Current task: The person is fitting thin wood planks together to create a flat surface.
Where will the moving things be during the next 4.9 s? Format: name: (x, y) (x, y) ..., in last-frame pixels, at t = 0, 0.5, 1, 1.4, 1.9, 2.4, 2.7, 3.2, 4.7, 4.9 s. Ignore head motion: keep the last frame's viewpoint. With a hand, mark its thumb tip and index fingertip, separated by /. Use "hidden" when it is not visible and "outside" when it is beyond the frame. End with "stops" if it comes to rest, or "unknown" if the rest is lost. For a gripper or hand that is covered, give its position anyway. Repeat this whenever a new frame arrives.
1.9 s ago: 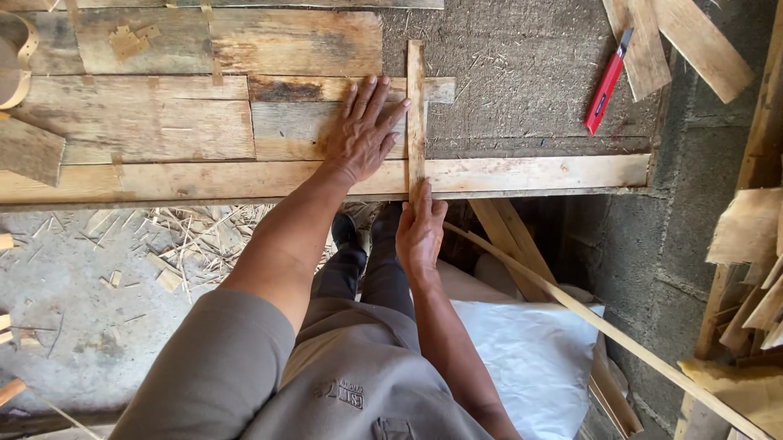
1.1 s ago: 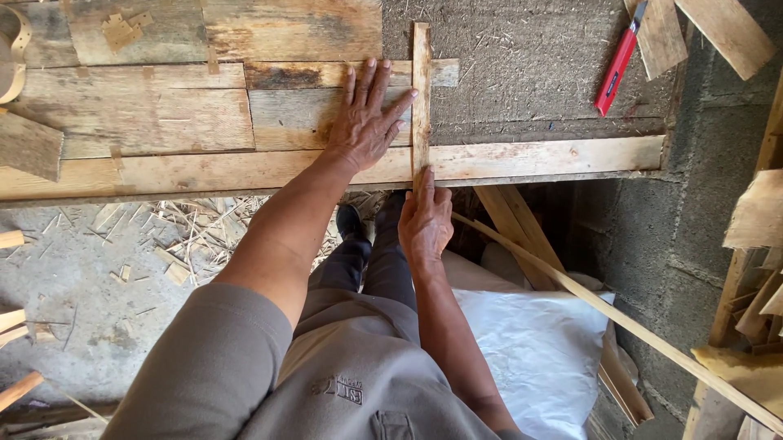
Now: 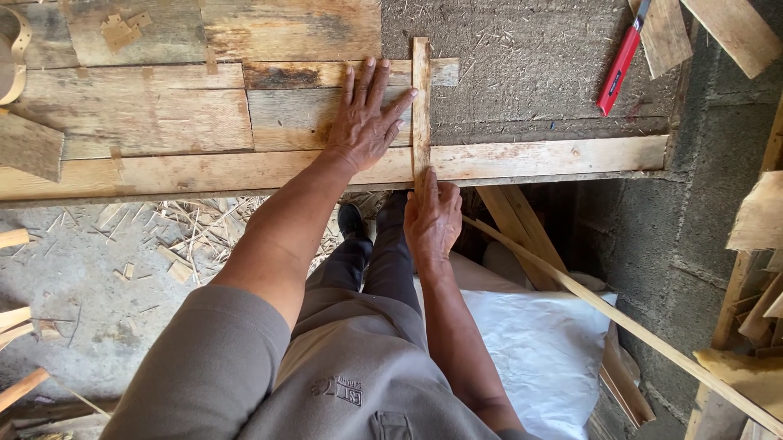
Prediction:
narrow wooden guide strip: (421, 126) (421, 126) (420, 122) (419, 122) (416, 127) (416, 135) (417, 140) (417, 147) stops
red utility knife: (621, 64) (621, 64) (621, 64) (621, 64) (621, 64) (621, 64) (621, 64) (621, 64) (429, 94) (427, 95)
left hand: (402, 120)/(417, 87) (401, 120)/(416, 86) (400, 119)/(414, 85) (399, 120)/(414, 84) (397, 121)/(413, 84) (393, 110)/(408, 89) (415, 119)/(407, 102) (400, 108)/(402, 100) (407, 111)/(420, 86) (401, 117)/(419, 86)
right hand: (410, 196)/(432, 167) (410, 195)/(431, 167) (409, 192)/(429, 164) (409, 190)/(429, 164) (408, 191)/(427, 164) (408, 193)/(426, 168) (407, 193)/(425, 168) (571, 109)/(598, 93) (441, 132)/(444, 92) (441, 123)/(438, 94)

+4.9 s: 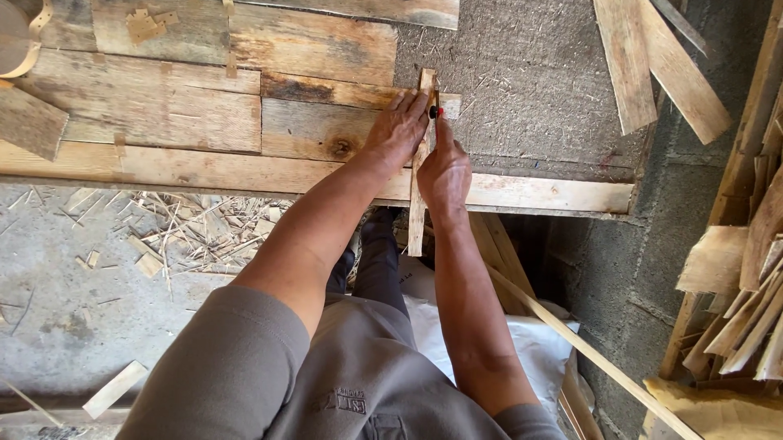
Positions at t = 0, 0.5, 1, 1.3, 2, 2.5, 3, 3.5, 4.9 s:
red utility knife: (438, 117) (436, 130) (439, 146) (444, 118) (438, 134) (437, 163) (439, 115) (437, 128) (437, 126)
right hand: (444, 143)/(443, 116) (446, 161)/(441, 133) (451, 167)/(443, 143) (454, 136)/(452, 111) (450, 152)/(443, 127) (448, 182)/(444, 155) (448, 136)/(447, 106) (448, 145)/(442, 121) (444, 143)/(441, 119)

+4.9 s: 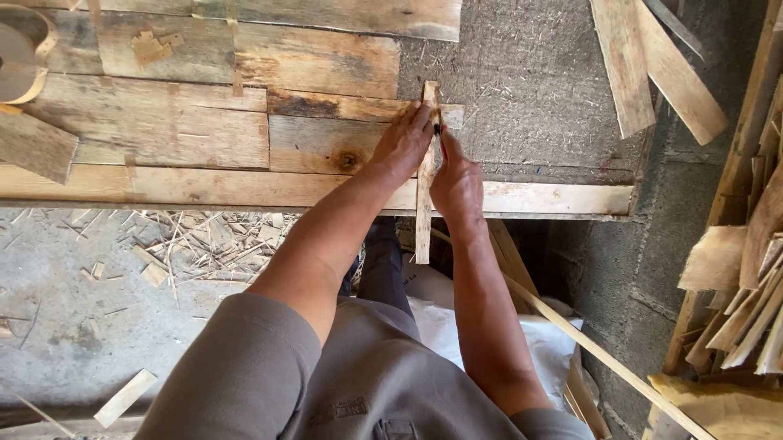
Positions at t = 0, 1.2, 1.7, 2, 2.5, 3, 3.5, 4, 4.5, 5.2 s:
narrow wooden guide strip: (426, 172) (426, 169) (424, 171) (425, 173) (425, 169) (422, 171) (418, 174) (420, 174) (427, 158) (496, 64)
red utility knife: (442, 136) (441, 145) (440, 126) (440, 132) (525, 121) stops
small square wood offcut: (453, 116) (453, 116) (453, 116) (453, 116) (453, 116) (453, 116) (434, 110) (508, 137) (501, 134) (501, 134)
left hand: (411, 137)/(428, 114) (411, 140)/(432, 112) (412, 137)/(426, 112) (411, 135)/(425, 112) (407, 136)/(424, 114) (410, 134)/(424, 116) (396, 140)/(415, 120) (413, 147)/(422, 117) (417, 137)/(423, 95) (402, 141)/(416, 113)
right hand: (449, 152)/(446, 128) (447, 162)/(444, 138) (446, 146)/(449, 118) (450, 153)/(446, 127) (515, 167)/(531, 123) (489, 116)/(480, 113) (445, 108)/(443, 108) (500, 142)/(518, 140) (424, 215)/(441, 207) (497, 144)/(520, 114)

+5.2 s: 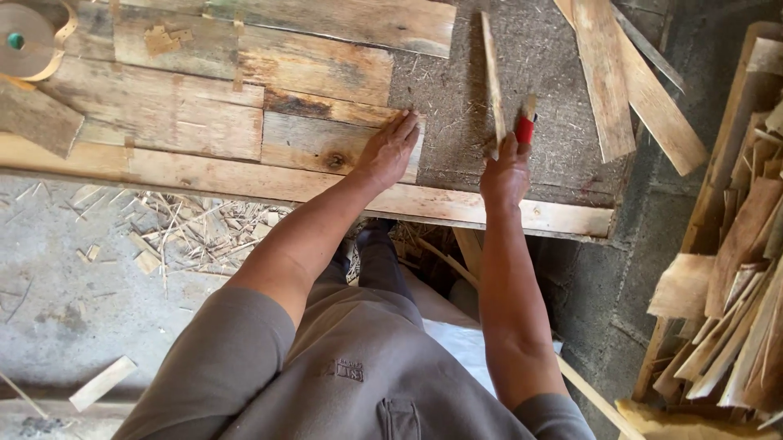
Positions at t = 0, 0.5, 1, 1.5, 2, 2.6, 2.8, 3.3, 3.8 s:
narrow wooden guide strip: (494, 83) (496, 88) (508, 82) (465, 89) (484, 78) (490, 64) stops
small square wood offcut: (489, 149) (488, 157) (467, 164) hidden hidden hidden hidden hidden hidden
left hand: (400, 149)/(416, 123) (406, 146)/(409, 138) (422, 156)/(421, 136) (337, 193)/(335, 190) (207, 291)/(206, 286) (87, 157)/(85, 153) (100, 90)/(98, 86) (125, 70)/(123, 71) (111, 67)/(112, 66)
right hand: (491, 159)/(514, 133) (489, 161)/(505, 154) (473, 162)/(479, 163) (440, 166)/(448, 154) (468, 134)/(499, 117) (358, 156)/(369, 125) (327, 157)/(328, 126) (302, 159)/(300, 130) (195, 106)/(182, 80)

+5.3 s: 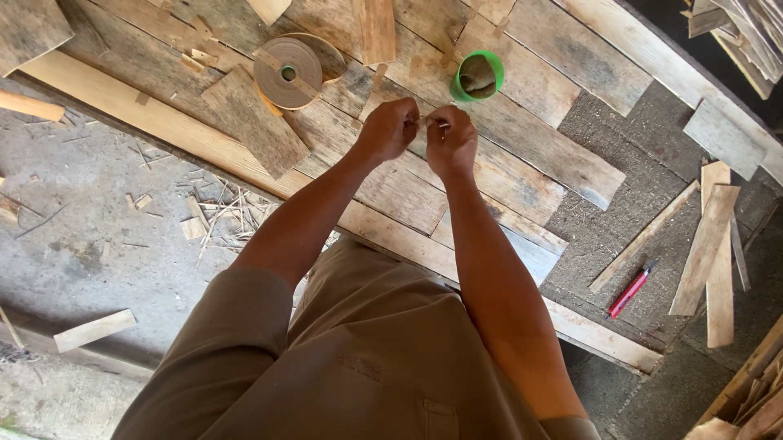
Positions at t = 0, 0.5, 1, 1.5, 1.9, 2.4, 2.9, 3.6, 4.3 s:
short strip of brown paper tape: (423, 120) (427, 124) (430, 120) (436, 113) (452, 135) (449, 115) (446, 112) (450, 136) (470, 90)
left hand: (418, 123)/(412, 120) (418, 113)/(413, 116) (421, 123)/(422, 119) (426, 113)/(429, 112) (379, 116)/(397, 86) (310, 121)/(313, 118) (363, 198)/(351, 195) (443, 130)/(447, 131) (470, 82)/(453, 87)
right hand: (432, 121)/(431, 117) (437, 124)/(436, 128) (441, 115)/(435, 120) (441, 120)/(443, 111) (445, 143)/(445, 135) (434, 135)/(438, 124) (437, 131)/(442, 125) (454, 139)/(460, 124) (481, 91)/(480, 99)

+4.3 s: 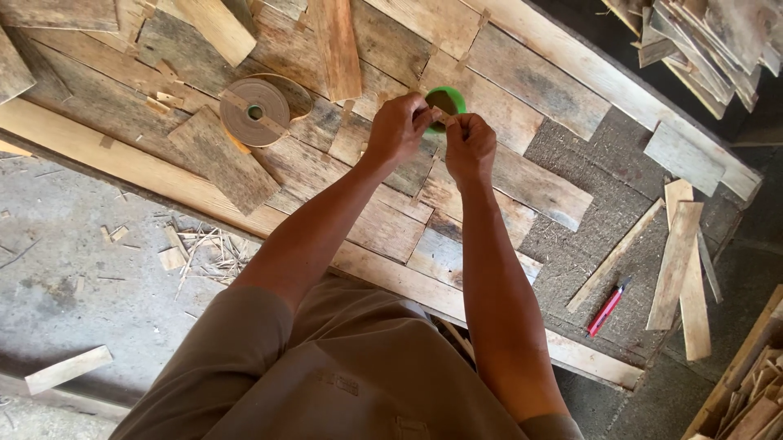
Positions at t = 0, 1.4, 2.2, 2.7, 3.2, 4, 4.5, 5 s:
short strip of brown paper tape: (440, 117) (447, 113) (437, 111) (363, 163) (326, 168) stops
left hand: (439, 110)/(425, 115) (441, 101)/(428, 78) (429, 100)/(419, 79) (358, 165)/(341, 156) (337, 205)/(325, 195) (350, 212)/(333, 198) (354, 209)/(334, 196) (353, 206)/(333, 194)
right hand: (451, 118)/(451, 125) (457, 114)/(457, 119) (443, 146)/(450, 103) (369, 162)/(371, 163) (336, 160)/(342, 158) (329, 165)/(336, 162) stops

